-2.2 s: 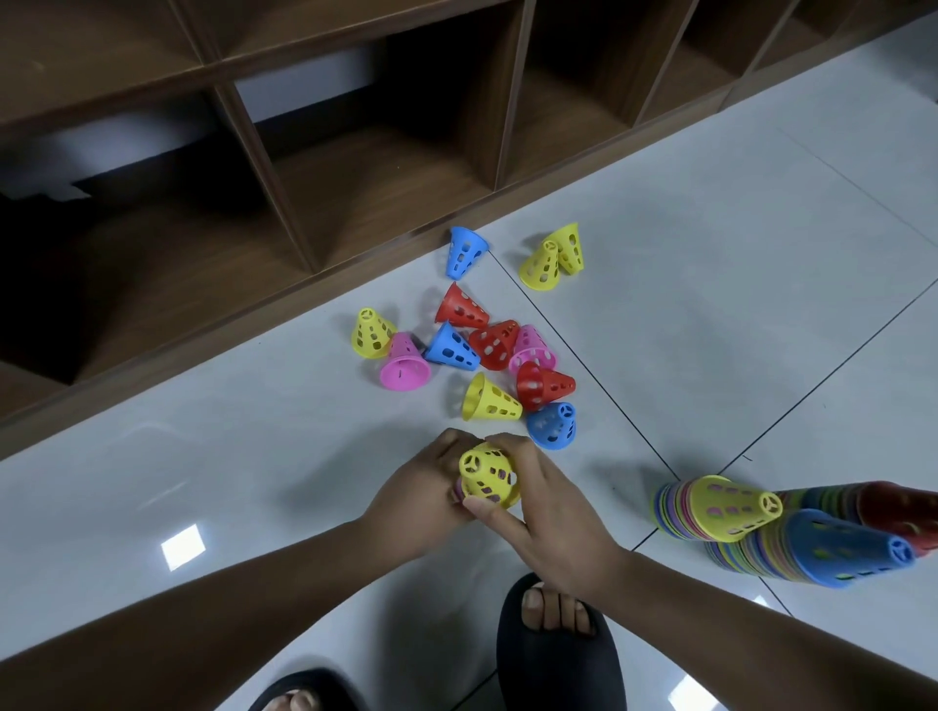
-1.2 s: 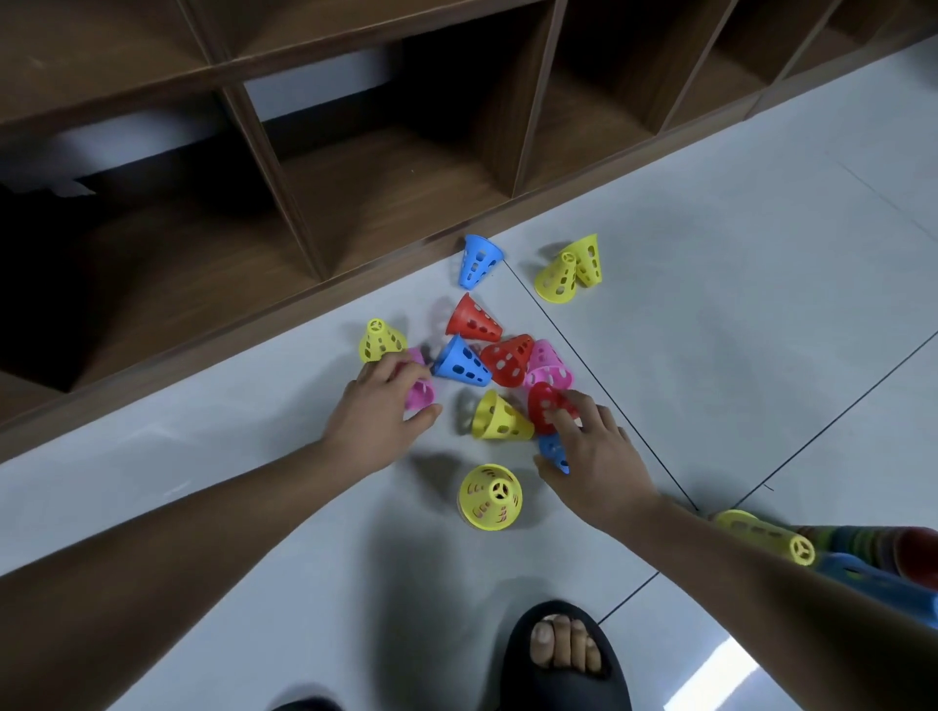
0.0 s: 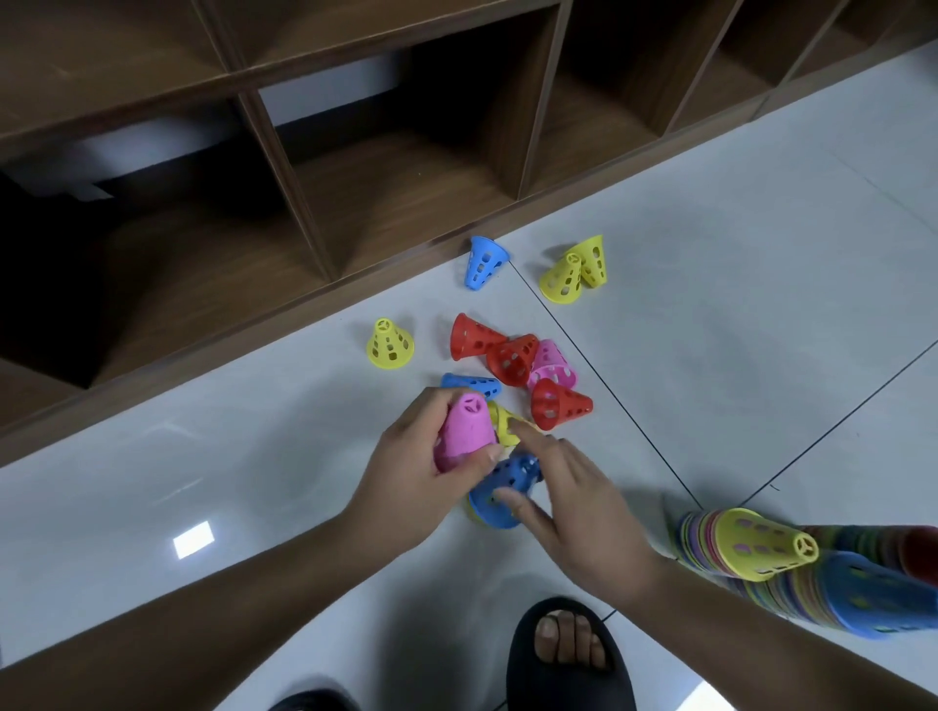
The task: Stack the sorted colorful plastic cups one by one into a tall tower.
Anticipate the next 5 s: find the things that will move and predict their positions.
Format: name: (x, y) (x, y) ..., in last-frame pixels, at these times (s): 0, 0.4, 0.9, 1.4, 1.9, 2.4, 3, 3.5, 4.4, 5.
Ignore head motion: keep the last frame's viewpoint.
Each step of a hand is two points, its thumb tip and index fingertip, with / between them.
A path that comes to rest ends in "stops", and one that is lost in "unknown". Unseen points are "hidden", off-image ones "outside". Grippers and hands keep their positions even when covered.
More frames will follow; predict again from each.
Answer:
pink perforated cup: (466, 432) (505, 501) (494, 495) (494, 495) (494, 495) (494, 495) hidden hidden hidden hidden
yellow perforated cup: (388, 344) (388, 344) (388, 344) (390, 347) (393, 410) (457, 416) (487, 507) hidden hidden hidden
pink perforated cup: (551, 364) (551, 364) (551, 364) (542, 370) (530, 425) (548, 397) (511, 451) (491, 501) (492, 504) hidden
red perforated cup: (557, 405) (557, 405) (557, 405) (548, 406) (548, 422) (548, 445) (548, 445) (548, 445) (571, 466) (492, 497)
blue perforated cup: (471, 386) (471, 386) (471, 386) (471, 386) (471, 386) (471, 386) (471, 386) (471, 386) (428, 434) (456, 416)
left hand: (494, 448)/(477, 409) (524, 519)/(523, 469) (488, 462)/(488, 417) (403, 382)/(398, 344) (397, 432)/(400, 388) (466, 437)/(452, 366) (510, 525)/(499, 472) (426, 486)/(455, 433) (419, 455)/(425, 408) (468, 433)/(446, 389)
right hand: (501, 490)/(514, 423) (506, 536)/(510, 483) (558, 431)/(547, 395) (537, 415)/(545, 379) (529, 452)/(544, 397) (535, 418)/(553, 401) (500, 482)/(527, 431) (518, 532)/(497, 471) (546, 490)/(579, 433) (480, 520)/(487, 469)

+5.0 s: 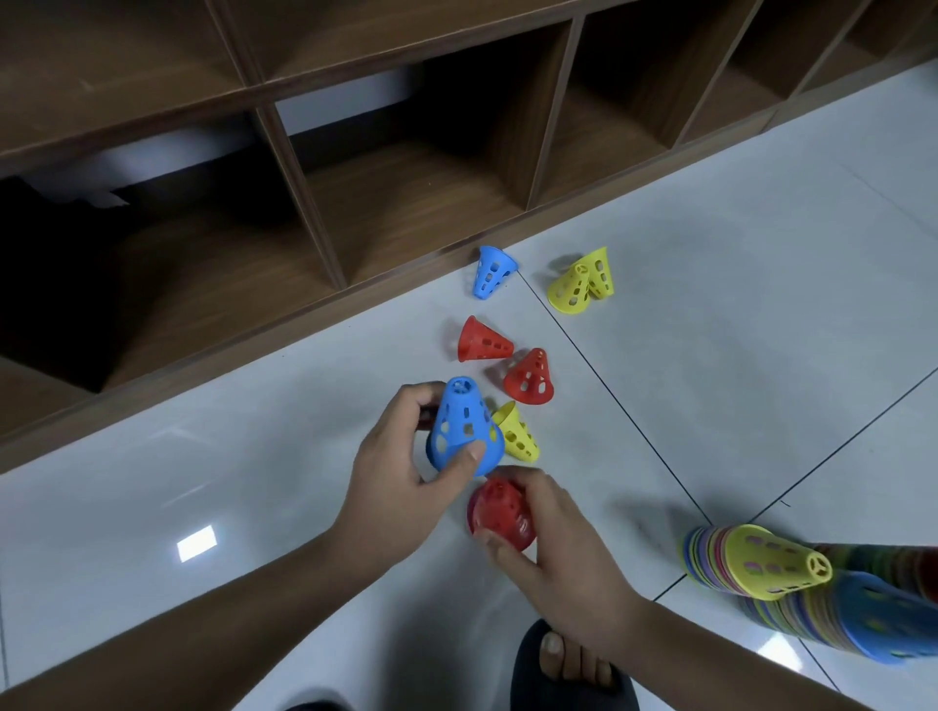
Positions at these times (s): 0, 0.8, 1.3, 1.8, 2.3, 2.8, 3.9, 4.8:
blue perforated cup: (465, 428) (501, 517) (501, 517) (501, 517) (501, 517) hidden hidden hidden
yellow perforated cup: (516, 432) (516, 432) (504, 439) (436, 446) (453, 414) (498, 522) hidden hidden
red perforated cup: (529, 378) (529, 378) (517, 375) (526, 417) (534, 478) (534, 427) (501, 466) (502, 474)
yellow perforated cup: (570, 289) (570, 289) (570, 289) (570, 289) (570, 289) (570, 289) (570, 289) (569, 309)
left hand: (475, 445)/(454, 400) (496, 480)/(509, 451) (496, 466)/(505, 461) (416, 469)/(437, 426) (470, 434)/(454, 399) (507, 546)/(509, 483) (459, 472)/(488, 422) (454, 390)/(464, 345)
right hand: (487, 533)/(494, 481) (561, 452)/(543, 412) (528, 412)/(502, 377) (527, 406)/(541, 423) (517, 449)/(544, 444) (532, 420)/(544, 398) (508, 461)/(507, 424) (578, 297)/(570, 281)

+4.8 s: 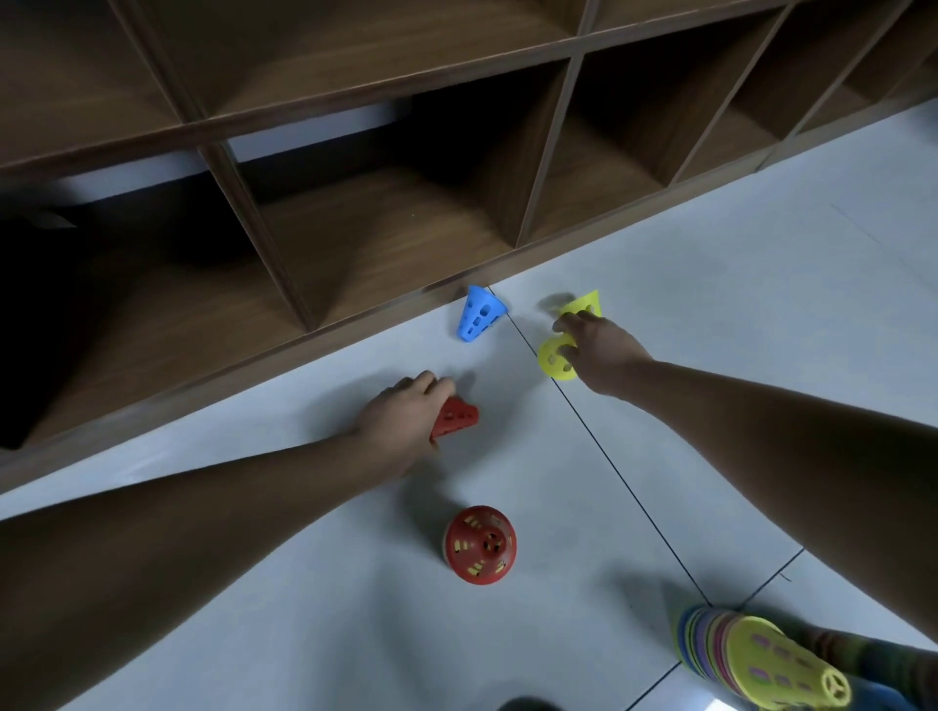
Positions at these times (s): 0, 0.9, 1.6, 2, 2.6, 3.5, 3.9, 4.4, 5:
red perforated cup: (453, 418) (425, 575) (437, 573) hidden hidden hidden hidden hidden hidden
yellow perforated cup: (558, 356) (539, 430) (489, 549) (476, 523) (485, 519) stops
blue perforated cup: (479, 312) (479, 312) (479, 312) (479, 312) (479, 312) (471, 333) (450, 388) (428, 449) (418, 403)
yellow perforated cup: (585, 305) (585, 305) (585, 305) (585, 305) (585, 305) (582, 339) (606, 337) (583, 372) (534, 419)
left hand: (431, 445)/(444, 395) (500, 561)/(484, 479) (502, 576)/(492, 517) (488, 559)/(483, 485) (468, 439)/(469, 400) (461, 337)/(476, 307) (432, 385)/(433, 372) (422, 457)/(441, 415) (431, 428)/(421, 372)
right hand: (568, 344)/(560, 325) (561, 417)/(566, 379) (498, 542)/(496, 480) (481, 528)/(479, 483) (546, 409)/(543, 384) (599, 354)/(581, 331) (627, 368)/(618, 331) (596, 401)/(598, 351) (522, 446)/(549, 411)

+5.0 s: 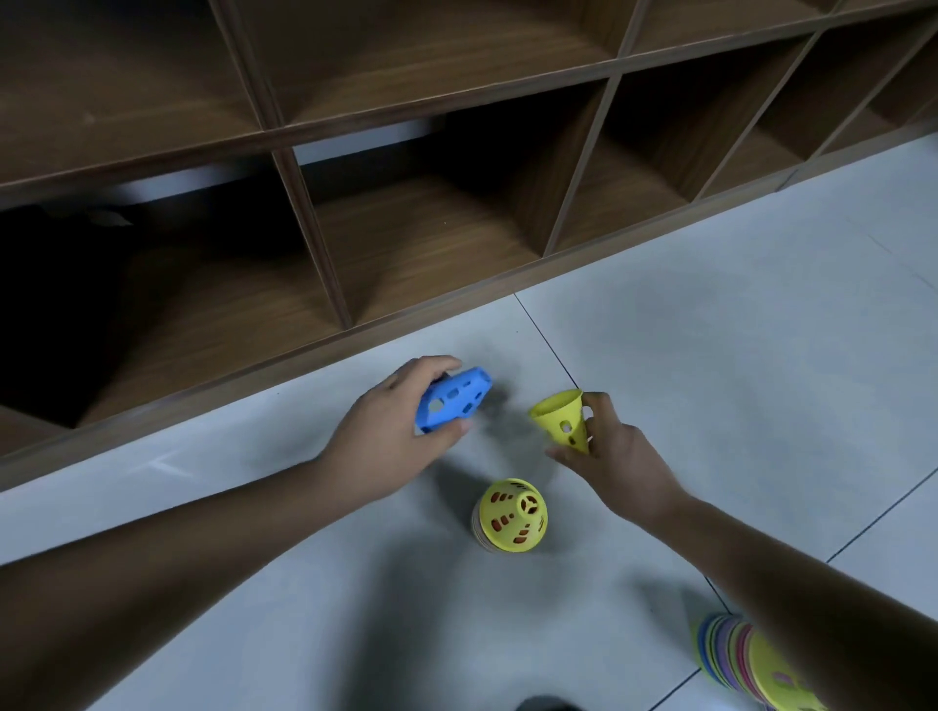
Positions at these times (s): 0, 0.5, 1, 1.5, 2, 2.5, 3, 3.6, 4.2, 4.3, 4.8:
blue perforated cup: (453, 399) (538, 515) (516, 529) hidden hidden hidden hidden hidden hidden hidden hidden
yellow perforated cup: (563, 419) (626, 489) (592, 526) (515, 535) (510, 536) (512, 522) outside outside outside outside outside
yellow-topped stack of cups: (750, 660) (750, 660) (750, 660) (750, 660) (750, 660) (750, 660) (750, 660) (750, 660) outside (881, 699) outside
left hand: (465, 422)/(457, 370) (545, 538)/(546, 485) (526, 553)/(533, 487) (520, 572)/(518, 481) (518, 561)/(515, 495) (513, 546)/(508, 472) (827, 609)/(802, 495) outside outside/(914, 645) (855, 683)/(874, 597) (767, 640)/(731, 558)
right hand: (549, 446)/(575, 413) (619, 518)/(629, 487) (598, 548)/(603, 512) (520, 544)/(522, 498) (530, 587)/(532, 542) (534, 553)/(532, 527) (805, 647)/(799, 587) outside outside/(766, 665) outside/(748, 632) (738, 708)/(721, 658)

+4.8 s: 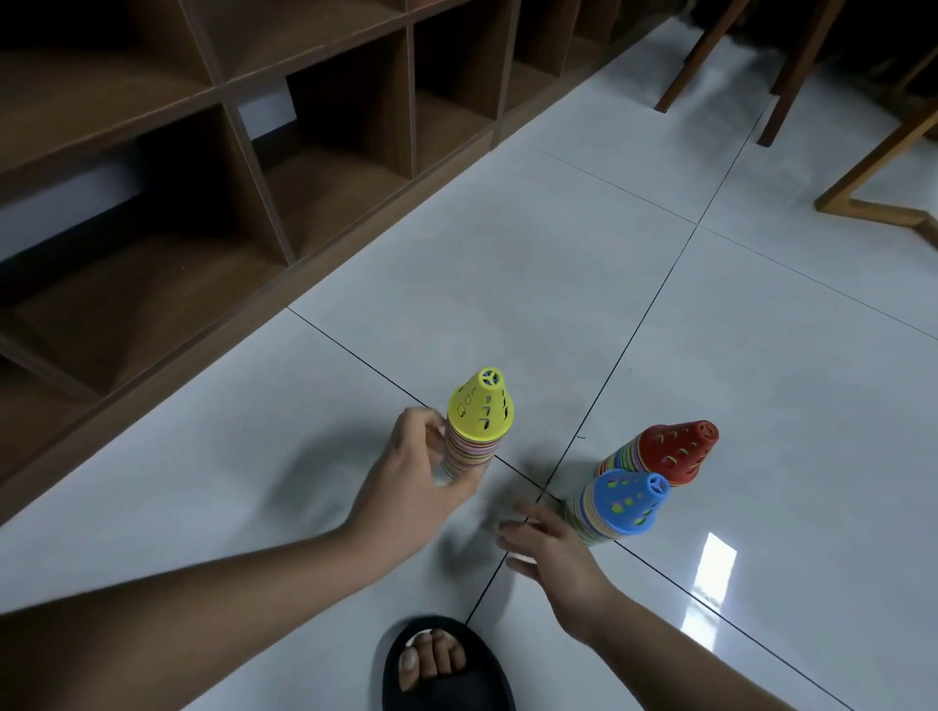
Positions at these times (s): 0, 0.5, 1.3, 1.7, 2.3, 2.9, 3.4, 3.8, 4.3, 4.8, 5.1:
blue-topped stack of cups: (617, 504) (617, 504) (580, 493) (581, 465) (560, 178) (541, 278) (507, 359) stops
red-topped stack of cups: (665, 453) (665, 453) (665, 453) (665, 453) (665, 453) (665, 453) (665, 453) (665, 453) (669, 465) (653, 471) (644, 473)
left hand: (484, 476)/(448, 433) (588, 516)/(603, 467) (584, 491)/(577, 470) (598, 454)/(594, 428) (565, 74)/(548, 57) (568, 220)/(560, 172) (531, 351)/(524, 290) (656, 384)/(692, 353) (689, 473)/(735, 423) (692, 461)/(747, 424) (644, 464)/(681, 436)
right hand: (505, 538)/(508, 513) (617, 577)/(620, 553) (599, 536)/(593, 501) (595, 506)/(588, 481) (580, 340)/(585, 293) (517, 404)/(518, 360) (521, 457)/(520, 412) (604, 532)/(596, 520) (639, 516)/(638, 502) (630, 501)/(634, 492) (630, 508)/(635, 486)

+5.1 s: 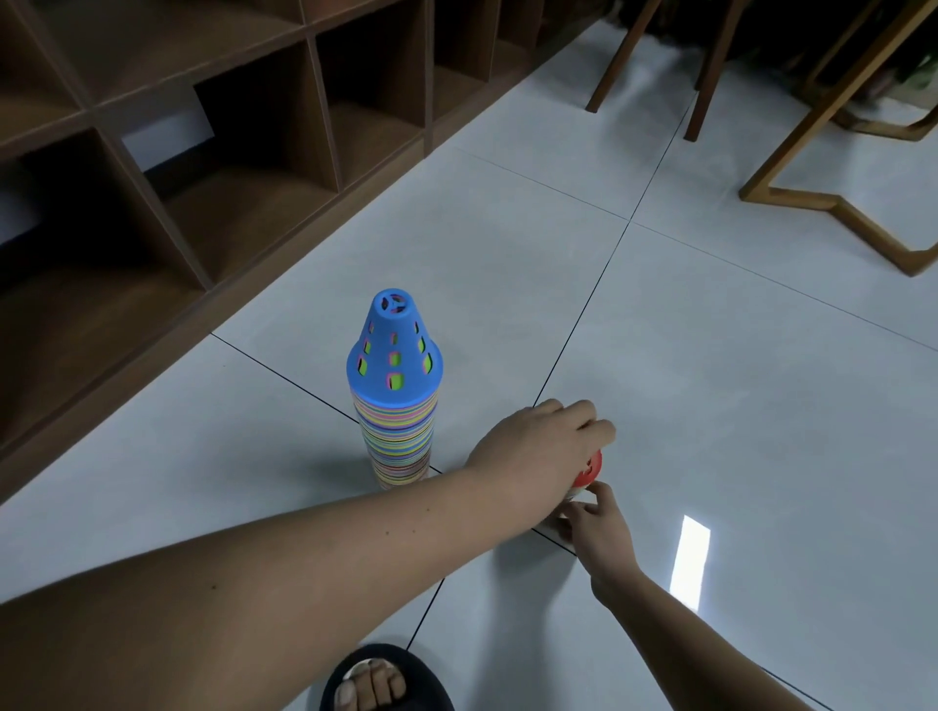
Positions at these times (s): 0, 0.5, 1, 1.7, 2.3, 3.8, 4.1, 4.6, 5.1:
yellow-topped stack of cups: (400, 472) (400, 472) (400, 472) (400, 472) (400, 472) (356, 461) (292, 421) (191, 170) outside
blue-topped stack of cups: (394, 377) (394, 377) (394, 377) (394, 377) (394, 377) (266, 390) (137, 318) outside hidden
red-topped stack of cups: (585, 472) (551, 456) (593, 302) outside (310, 220) (55, 184) outside hidden hidden
left hand: (563, 468)/(596, 437) (557, 452)/(559, 423) (649, 261)/(632, 212) unknown
right hand: (566, 510)/(571, 487) (561, 501)/(551, 487) (559, 414)/(540, 398) (451, 303)/(411, 289) (457, 413)/(449, 367) (350, 498)/(386, 458) (297, 462)/(339, 411) (236, 245)/(290, 213) outside

